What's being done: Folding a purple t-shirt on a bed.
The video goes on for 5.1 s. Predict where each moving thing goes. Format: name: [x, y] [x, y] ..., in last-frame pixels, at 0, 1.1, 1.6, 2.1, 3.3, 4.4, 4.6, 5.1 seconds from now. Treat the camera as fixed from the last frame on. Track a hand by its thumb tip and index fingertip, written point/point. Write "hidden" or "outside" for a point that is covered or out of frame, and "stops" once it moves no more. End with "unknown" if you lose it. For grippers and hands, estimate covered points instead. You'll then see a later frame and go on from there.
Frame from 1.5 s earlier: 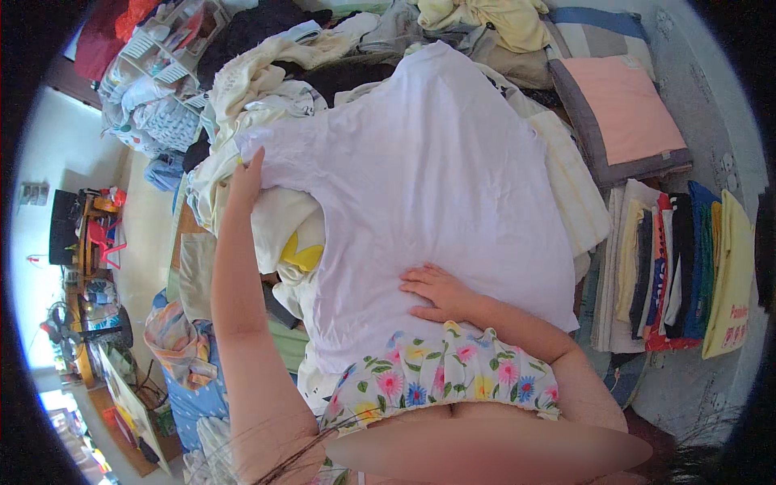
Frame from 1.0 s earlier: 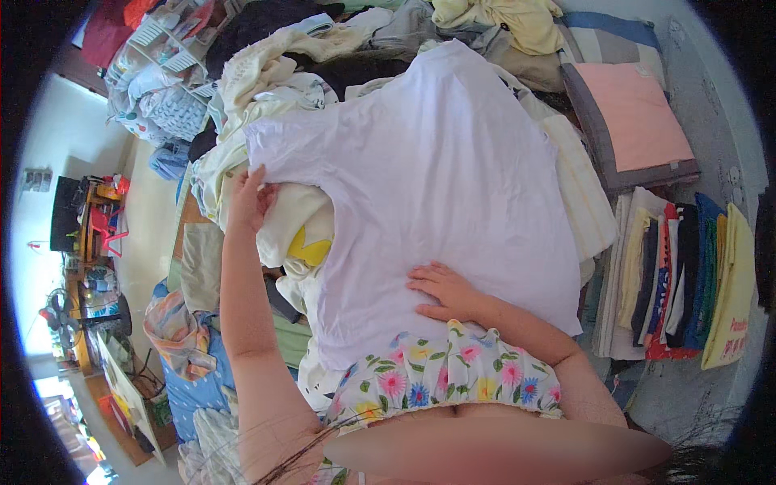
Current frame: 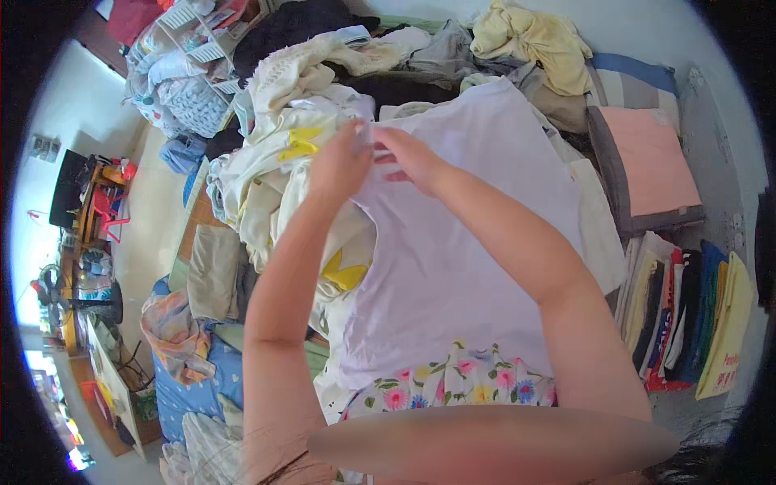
light purple t-shirt: [451, 236] [444, 238] [443, 240] [459, 237] [486, 203] [499, 208] [486, 201] [494, 212]
left hand: [358, 152]/[347, 136] [371, 212]/[368, 195] [355, 206]/[343, 199] [386, 220]/[379, 202] [398, 142]/[396, 149] [388, 136]/[383, 142] [384, 133]/[380, 136] [398, 141]/[404, 130]
right hand: [376, 145]/[371, 153] [418, 124]/[415, 132] [413, 144]/[411, 139] [434, 119]/[435, 113] [450, 218]/[469, 202] [454, 208]/[454, 212] [464, 215]/[463, 218] [459, 219]/[456, 213]

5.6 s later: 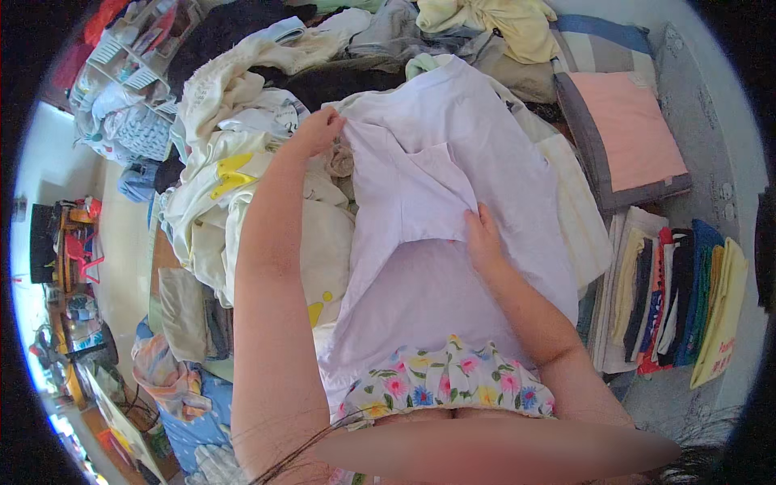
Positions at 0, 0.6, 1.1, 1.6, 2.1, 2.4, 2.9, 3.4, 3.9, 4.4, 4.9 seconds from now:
light purple t-shirt: [451, 212] [453, 213] [463, 216] [456, 215] [459, 214] [461, 214] [464, 213] [462, 219] [463, 231] [467, 248] [482, 266]
left hand: [351, 121]/[344, 122] [350, 108]/[330, 106] [368, 106]/[356, 109] [372, 106]/[363, 107] [346, 82]/[350, 79] [362, 71]/[361, 72] [385, 89]/[388, 97] [372, 91]/[354, 91] [339, 357]/[324, 343] [332, 403]/[329, 381] [468, 387]/[467, 374]
right hand: [470, 211]/[462, 205] [484, 219]/[483, 212] [482, 233]/[480, 226] [463, 209]/[466, 205] [520, 191]/[519, 182] [532, 196]/[534, 185] [494, 225]/[494, 216] [517, 200]/[518, 197] [425, 332]/[424, 320] [405, 384]/[385, 356] [425, 383]/[408, 357]

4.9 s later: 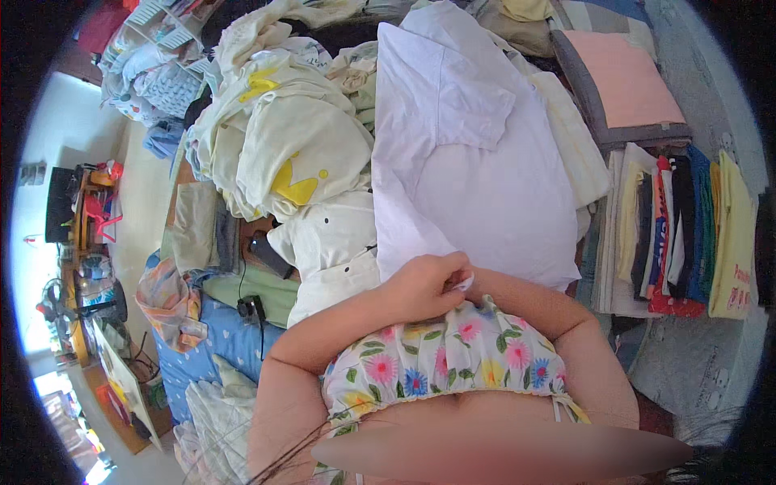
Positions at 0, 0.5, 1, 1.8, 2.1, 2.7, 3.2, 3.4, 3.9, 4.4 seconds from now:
light purple t-shirt: [473, 160] [479, 154] [474, 145] [480, 139] [474, 152] [478, 157] [477, 153] [475, 152] [473, 152] [476, 164]
left hand: [461, 294]/[459, 278] [474, 292]/[476, 277] [399, 292]/[403, 277] [394, 320]/[407, 304] [395, 323]/[403, 305] [391, 314]/[380, 308] [423, 302]/[399, 277] [427, 292]/[398, 265] [394, 298]/[384, 274] [379, 295]/[371, 288]
right hand: [417, 301]/[402, 272] [467, 300]/[451, 274] [455, 163]/[450, 173] [447, 138]/[451, 144] [442, 176]/[441, 186] [467, 255]/[459, 256] [465, 241]/[452, 236] [461, 226]/[449, 222] [480, 246]/[463, 229] [558, 266]/[566, 242]

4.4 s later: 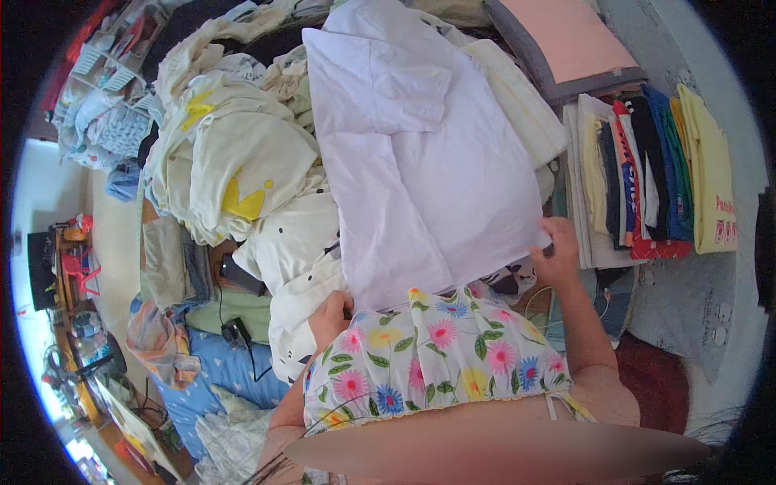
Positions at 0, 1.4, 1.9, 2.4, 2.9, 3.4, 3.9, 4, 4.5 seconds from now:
light purple t-shirt: [427, 160] [419, 158] [416, 154] [417, 151] [415, 149] [414, 146] [415, 146] [418, 147] [424, 150]
left hand: [353, 309]/[343, 303] [348, 317]/[333, 304] [348, 307]/[324, 291] [348, 321]/[345, 301] [319, 197]/[305, 186] [365, 217]/[337, 187] [377, 261]/[347, 229] [380, 263]/[347, 230] [390, 269]/[350, 229]
right hand: [528, 248]/[533, 222] [544, 233]/[540, 223] [411, 269]/[401, 239] [421, 281]/[411, 266] [367, 257]/[353, 226] [375, 86]/[377, 78] [364, 57]/[370, 43] [363, 52]/[369, 42] [376, 47]/[389, 34]

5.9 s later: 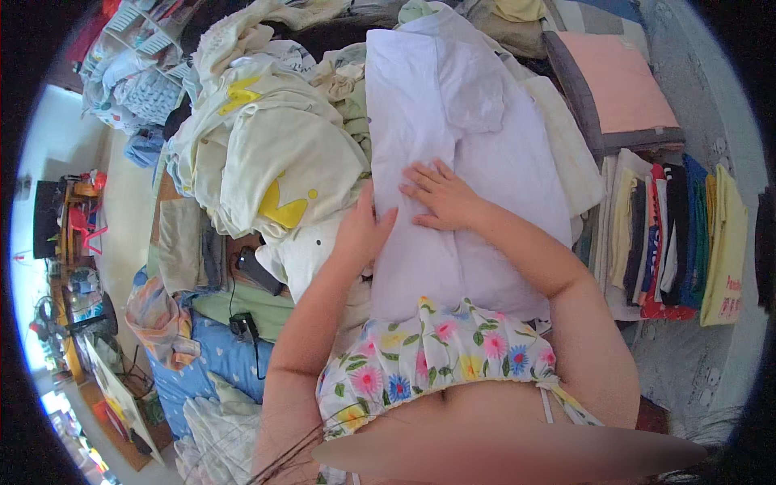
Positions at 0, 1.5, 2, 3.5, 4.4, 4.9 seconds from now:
left hand: [396, 215]/[367, 182] [379, 328]/[388, 309] [369, 341]/[375, 321] [370, 332]/[379, 314] [385, 352]/[395, 343] [394, 355]/[402, 342]
right hand: [420, 211]/[406, 181] [372, 233]/[362, 197] [419, 336]/[391, 326] [418, 325]/[385, 307] [374, 250]/[365, 244] [363, 247]/[355, 240]

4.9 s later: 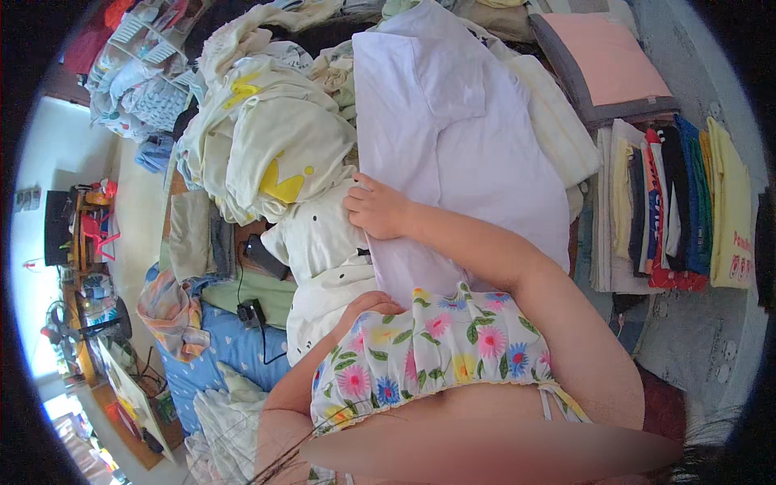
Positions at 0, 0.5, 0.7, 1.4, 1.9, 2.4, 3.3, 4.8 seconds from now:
light purple t-shirt: [456, 158] [456, 158] [456, 158] [456, 158] [455, 147] [456, 148] [454, 146] [468, 137]
left hand: [392, 326]/[401, 313] [374, 243]/[372, 220] [387, 223]/[387, 202] [373, 219]/[371, 195] [370, 202]/[367, 185] [415, 90]/[420, 58] [402, 77]/[417, 57] [383, 72]/[380, 76]
right hand: [362, 222]/[355, 215] [438, 304]/[413, 296] [437, 249]/[418, 246] [421, 172]/[405, 161] [441, 70]/[446, 43] [481, 87]/[482, 87] [481, 111]/[482, 96] [437, 162]/[435, 156]

